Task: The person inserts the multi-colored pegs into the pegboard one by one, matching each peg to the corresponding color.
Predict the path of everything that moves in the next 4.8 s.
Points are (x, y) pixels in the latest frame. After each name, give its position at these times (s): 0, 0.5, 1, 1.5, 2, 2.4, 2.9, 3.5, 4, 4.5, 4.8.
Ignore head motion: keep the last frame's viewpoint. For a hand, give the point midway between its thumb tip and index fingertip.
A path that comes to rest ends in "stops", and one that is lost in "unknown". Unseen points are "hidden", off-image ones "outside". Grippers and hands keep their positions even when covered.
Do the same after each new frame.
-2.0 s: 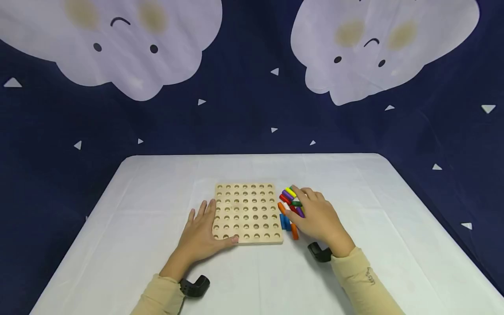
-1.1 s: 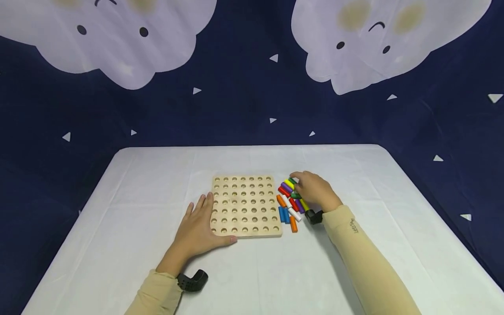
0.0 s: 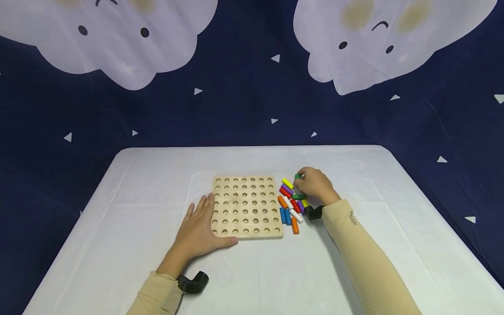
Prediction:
green peg: (298, 176) (297, 169) (288, 168) (265, 173) (262, 175) stops
green peg: (299, 197) (299, 197) (299, 197) (299, 197) (299, 197) (299, 197) (299, 197) (297, 193) (300, 179) (300, 171) (288, 169)
right hand: (298, 179) (295, 171) (286, 168) (264, 174) (260, 178) (260, 179) (285, 177) (297, 195) (300, 181) (300, 172) (288, 171)

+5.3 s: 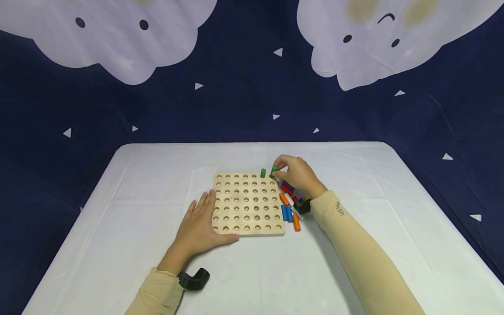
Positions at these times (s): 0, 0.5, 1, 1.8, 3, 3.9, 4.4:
yellow peg: hidden hidden hidden (287, 179) (294, 168) (276, 173) (264, 179)
right hand: (274, 172) (273, 173) (274, 173) (288, 177) (294, 171) (277, 173) (264, 180)

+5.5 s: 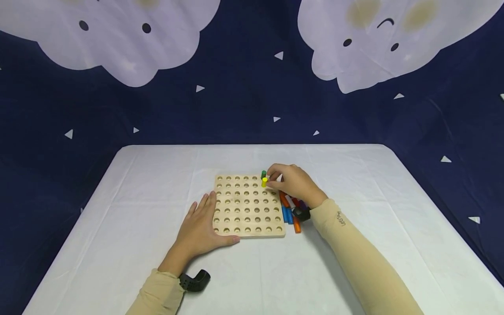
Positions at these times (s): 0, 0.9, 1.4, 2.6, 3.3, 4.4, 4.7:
yellow peg: hidden (311, 206) (313, 202) (286, 178) (274, 181) stops
right hand: (268, 181) (310, 201) (313, 205) (286, 179) (274, 183) (289, 186) (289, 189)

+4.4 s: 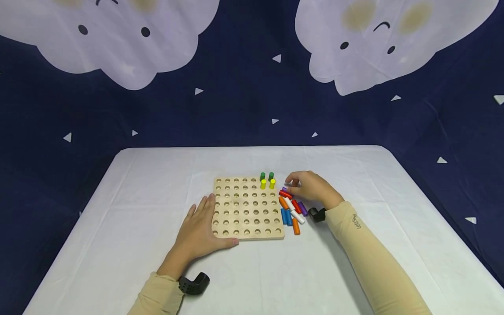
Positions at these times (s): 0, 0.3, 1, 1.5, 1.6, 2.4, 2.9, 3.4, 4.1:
purple peg: (287, 188) (287, 190) (292, 190) (285, 184) (281, 185) (265, 190) stops
right hand: (288, 188) (288, 190) (292, 194) (285, 188) (282, 188) (265, 194) (265, 195) (291, 195) (303, 207)

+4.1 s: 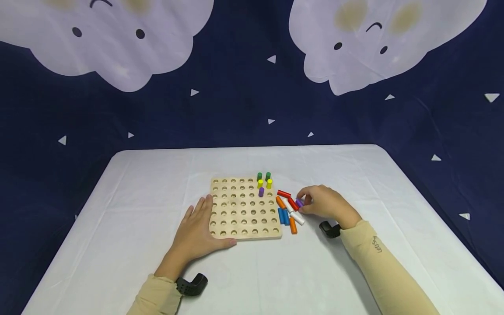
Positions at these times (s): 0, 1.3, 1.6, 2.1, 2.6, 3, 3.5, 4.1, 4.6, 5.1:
purple peg: (300, 204) (302, 191) (299, 186) (278, 186) (271, 190) stops
right hand: (300, 206) (301, 195) (298, 188) (277, 188) (270, 192) (269, 193) (277, 189) (293, 202) stops

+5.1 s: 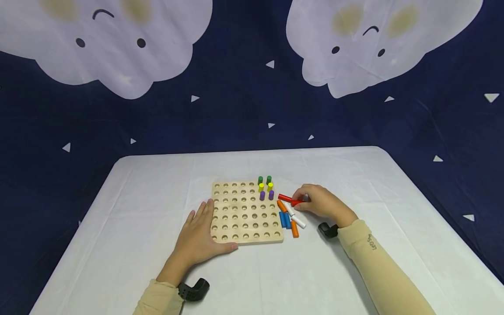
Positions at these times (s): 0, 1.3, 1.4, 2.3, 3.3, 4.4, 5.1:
red peg: (297, 202) (264, 202) stops
right hand: (294, 206) (264, 204) (263, 205) (264, 205) (283, 199) (287, 196) (277, 202)

